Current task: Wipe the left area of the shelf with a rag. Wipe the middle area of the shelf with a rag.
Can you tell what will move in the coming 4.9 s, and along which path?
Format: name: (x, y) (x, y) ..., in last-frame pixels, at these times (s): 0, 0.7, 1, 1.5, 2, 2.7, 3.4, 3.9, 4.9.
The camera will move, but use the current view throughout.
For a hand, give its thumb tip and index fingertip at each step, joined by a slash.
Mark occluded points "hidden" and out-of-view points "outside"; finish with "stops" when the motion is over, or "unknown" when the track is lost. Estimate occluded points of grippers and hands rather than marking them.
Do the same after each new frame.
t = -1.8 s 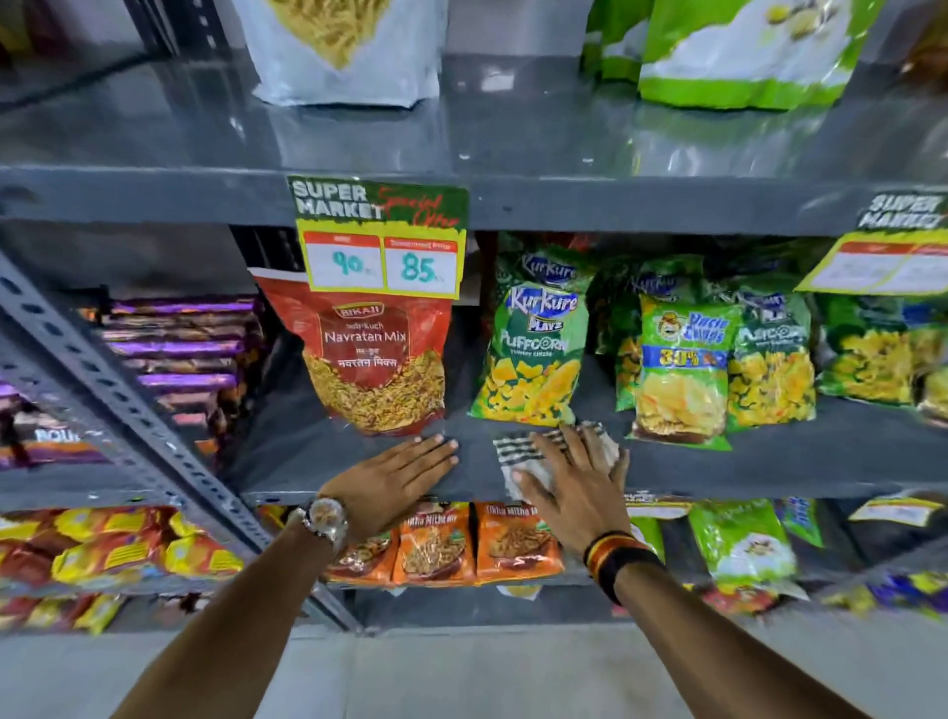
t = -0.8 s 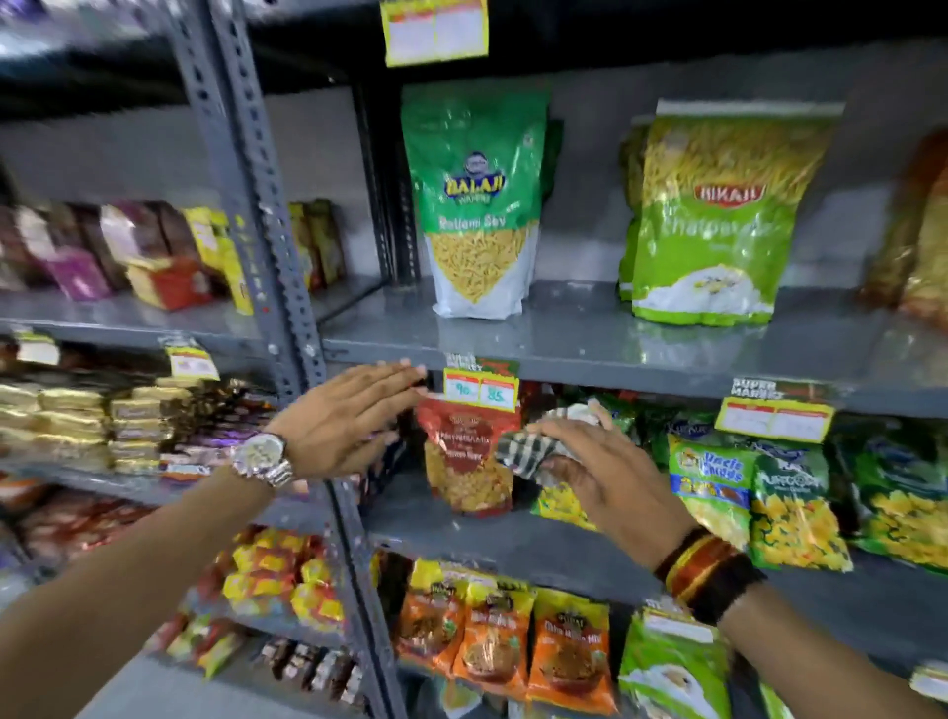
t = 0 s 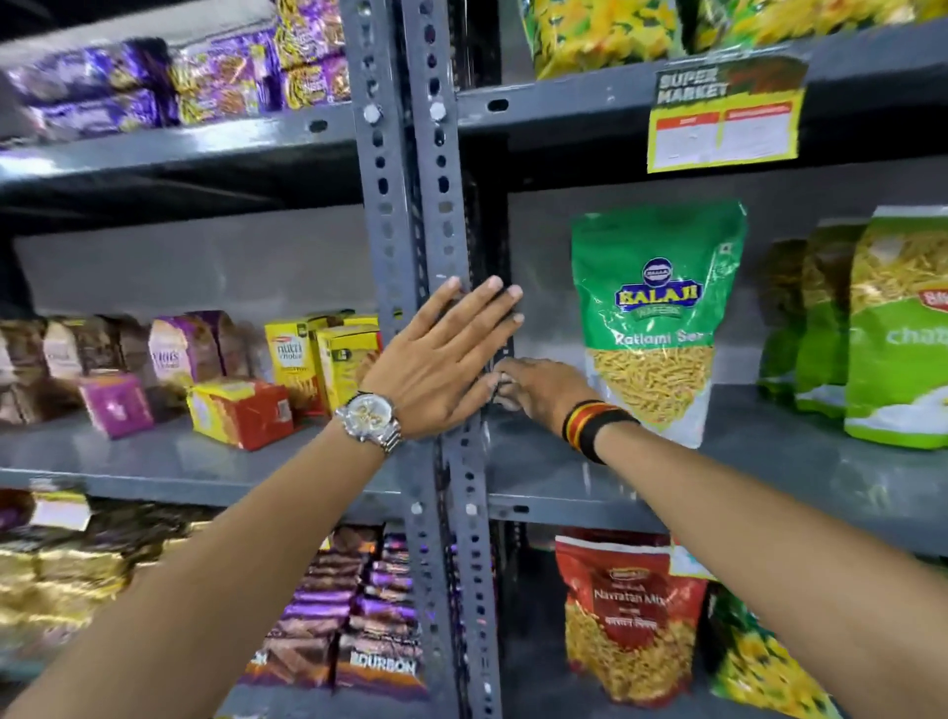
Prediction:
checkered rag: (507, 391) (495, 405) (512, 433) (524, 447) (542, 449) (573, 482) (646, 479) (709, 480) (657, 450)
left hand: (498, 369)/(514, 303) (494, 365)/(512, 300) (495, 365)/(513, 302) (500, 368)/(505, 299) (502, 374)/(503, 306) (500, 382)/(502, 312) (507, 389)/(502, 317) (646, 501)/(605, 428) (648, 505)/(595, 448)
right hand: (504, 392)/(503, 379) (483, 404)/(489, 402) (503, 429)/(493, 425) (525, 448)/(506, 438) (547, 455)/(527, 439) (585, 481)/(560, 459) (651, 489)/(632, 460) (721, 492)/(697, 471) (666, 453)/(658, 434)

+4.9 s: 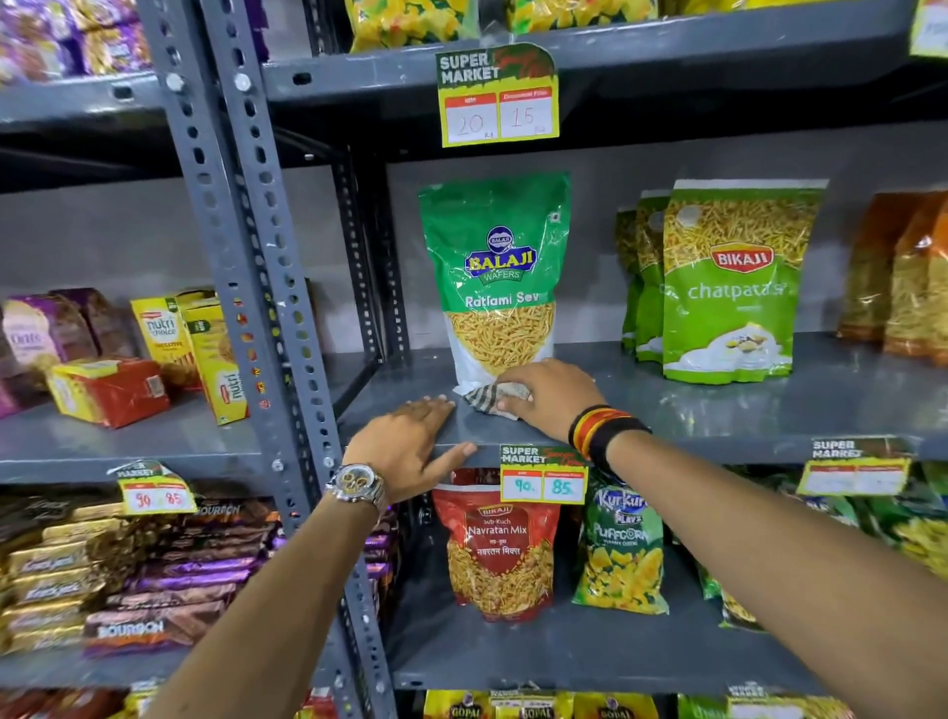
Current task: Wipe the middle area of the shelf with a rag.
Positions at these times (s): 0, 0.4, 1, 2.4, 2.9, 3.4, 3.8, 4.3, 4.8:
checkered rag: (495, 397) (581, 377) (639, 352) (582, 364) (595, 387) (619, 403) (580, 383) (711, 364) (694, 386)
left hand: (474, 443)/(449, 401) (472, 445)/(448, 404) (517, 455)/(515, 407) (549, 453)/(558, 407) (543, 450)/(536, 409) (542, 449)/(536, 409) (539, 449)/(536, 407) (556, 450)/(553, 409) (674, 445)/(641, 397)
right hand: (499, 399)/(498, 384) (575, 386)/(580, 373) (636, 355)/(631, 339) (584, 367)/(582, 354) (598, 389)/(585, 375) (625, 414)/(610, 401) (583, 387)/(575, 373) (704, 370)/(685, 346) (698, 388)/(682, 373)

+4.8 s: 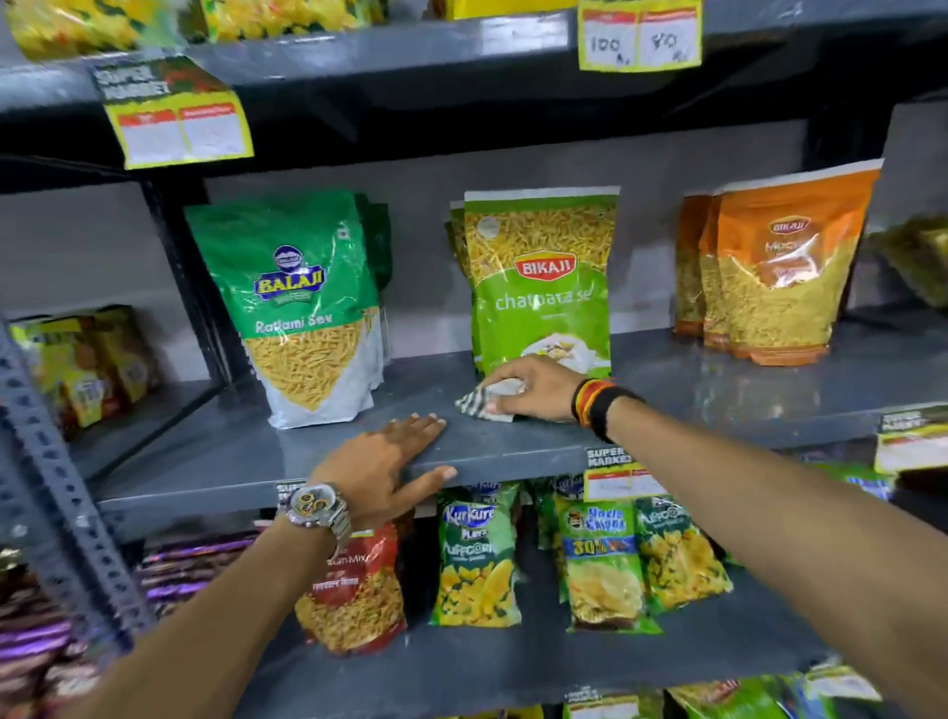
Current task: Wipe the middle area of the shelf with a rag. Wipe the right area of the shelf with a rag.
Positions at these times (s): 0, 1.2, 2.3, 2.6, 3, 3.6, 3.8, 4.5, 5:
checkered rag: (492, 400) (609, 361) (658, 395) (636, 376) (578, 392) (581, 391) (572, 395) (711, 414) (642, 310)
left hand: (448, 468)/(442, 416) (540, 454)/(517, 413) (569, 446)/(538, 405) (569, 448)/(539, 408) (562, 450)/(536, 407) (547, 452)/(514, 411) (546, 452)/(514, 410) (626, 447)/(594, 399) (668, 448)/(662, 393)
right hand: (491, 403)/(485, 387) (605, 370)/(597, 355) (657, 392)/(637, 387) (636, 376)/(610, 364) (586, 387)/(561, 384) (580, 385)/(557, 391) (574, 398)/(553, 394) (711, 418)/(683, 416) (646, 308)/(632, 302)

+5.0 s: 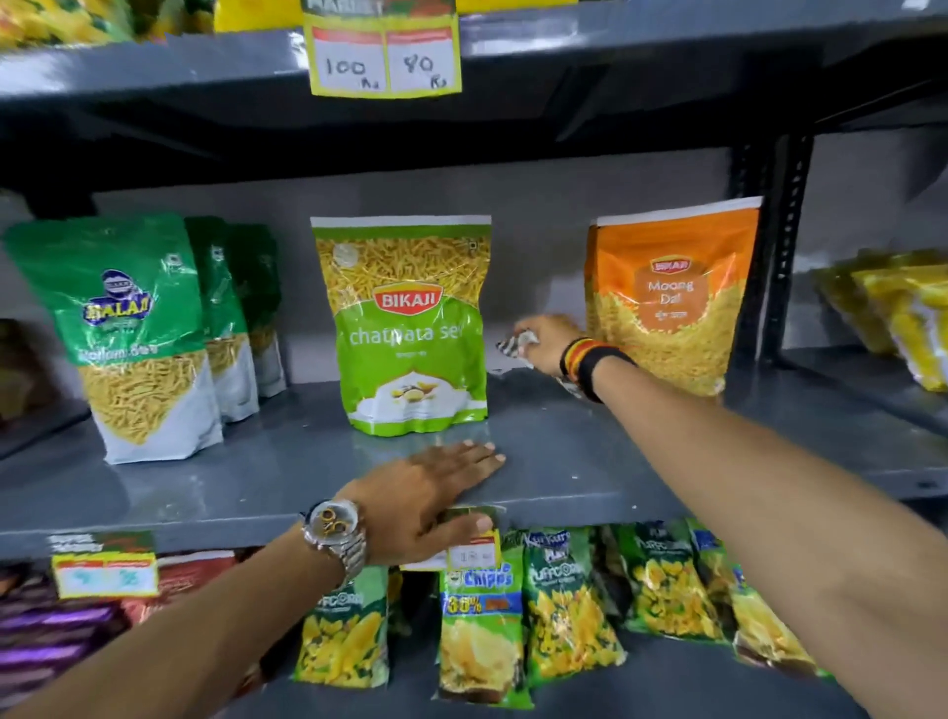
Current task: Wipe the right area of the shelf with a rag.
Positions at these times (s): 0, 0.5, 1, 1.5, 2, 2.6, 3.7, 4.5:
checkered rag: (521, 348) (503, 371) (528, 398) (529, 456) (534, 480) (675, 376) (693, 457) (814, 428)
left hand: (485, 515)/(500, 448) (485, 512)/(499, 444) (467, 514)/(484, 444) (450, 517)/(462, 446) (451, 519)/(458, 451) (459, 521)/(463, 448) (595, 510)/(561, 439) (600, 509)/(567, 439)
right hand: (523, 347)/(513, 338) (502, 376)/(499, 372) (528, 400)/(512, 393) (526, 463)/(522, 445) (537, 484)/(527, 468) (662, 383)/(673, 365) (698, 463)/(670, 446) (809, 426)/(784, 417)

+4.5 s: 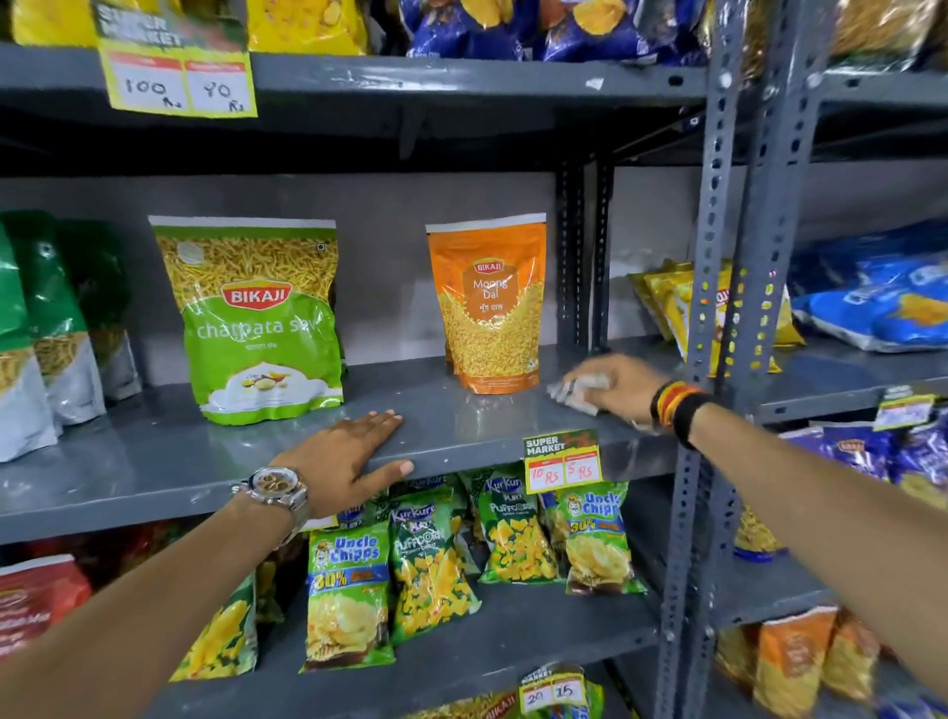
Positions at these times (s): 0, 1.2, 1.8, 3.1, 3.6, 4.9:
checkered rag: (581, 390) (548, 337) (571, 374) (537, 393) (576, 372) (499, 431)
left hand: (407, 462)/(400, 413) (531, 445)/(529, 394) (529, 446)/(529, 395) (457, 453)/(455, 403) (408, 468)/(412, 407) (399, 470)/(401, 417)
right hand: (577, 389)/(562, 384) (545, 340)/(543, 332) (570, 380)/(557, 370) (545, 394)/(524, 386) (581, 373)/(568, 366) (502, 433)/(502, 414)

